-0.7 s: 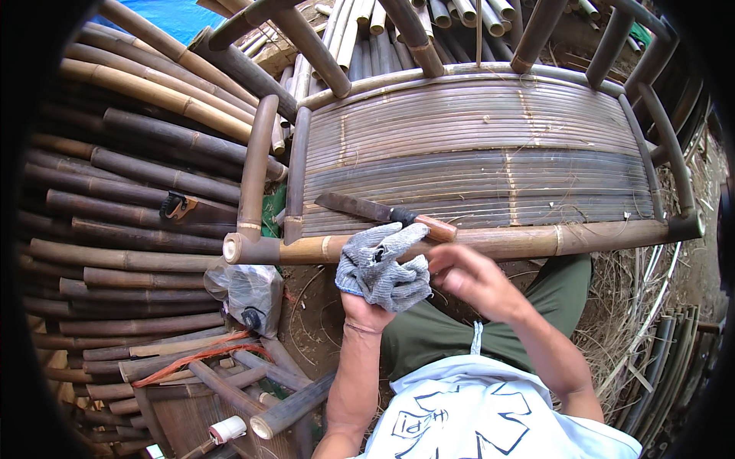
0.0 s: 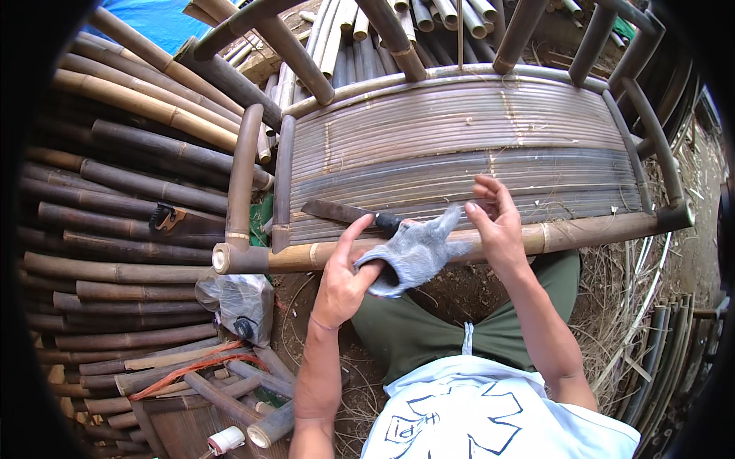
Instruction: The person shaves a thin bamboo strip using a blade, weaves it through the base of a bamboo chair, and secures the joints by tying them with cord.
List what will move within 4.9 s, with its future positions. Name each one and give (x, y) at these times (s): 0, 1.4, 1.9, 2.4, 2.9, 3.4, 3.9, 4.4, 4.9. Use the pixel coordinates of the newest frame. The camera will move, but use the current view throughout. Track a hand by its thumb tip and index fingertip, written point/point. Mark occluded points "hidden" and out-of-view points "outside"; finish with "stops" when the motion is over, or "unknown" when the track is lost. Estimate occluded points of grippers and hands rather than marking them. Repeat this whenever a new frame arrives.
grey knit work glove: (416, 252) (502, 139) (474, 171) (491, 163) (463, 322) (491, 373) (509, 342) (565, 195) (444, 165)
left hand: (376, 258)/(372, 222) (486, 181)/(484, 183) (504, 215)/(495, 216) (500, 240)/(490, 242) (487, 293)/(502, 293) (528, 330)/(518, 338) (584, 311)/(563, 318) (542, 260)/(534, 240) (257, 313)/(269, 309)
right hand: (474, 203)/(476, 187) (509, 115)/(498, 95) (448, 128)/(433, 162) (490, 120)/(473, 101) (473, 284)/(411, 252) (461, 342)/(428, 309) (495, 322)/(463, 293) (566, 146)/(559, 124) (403, 142)/(413, 110)

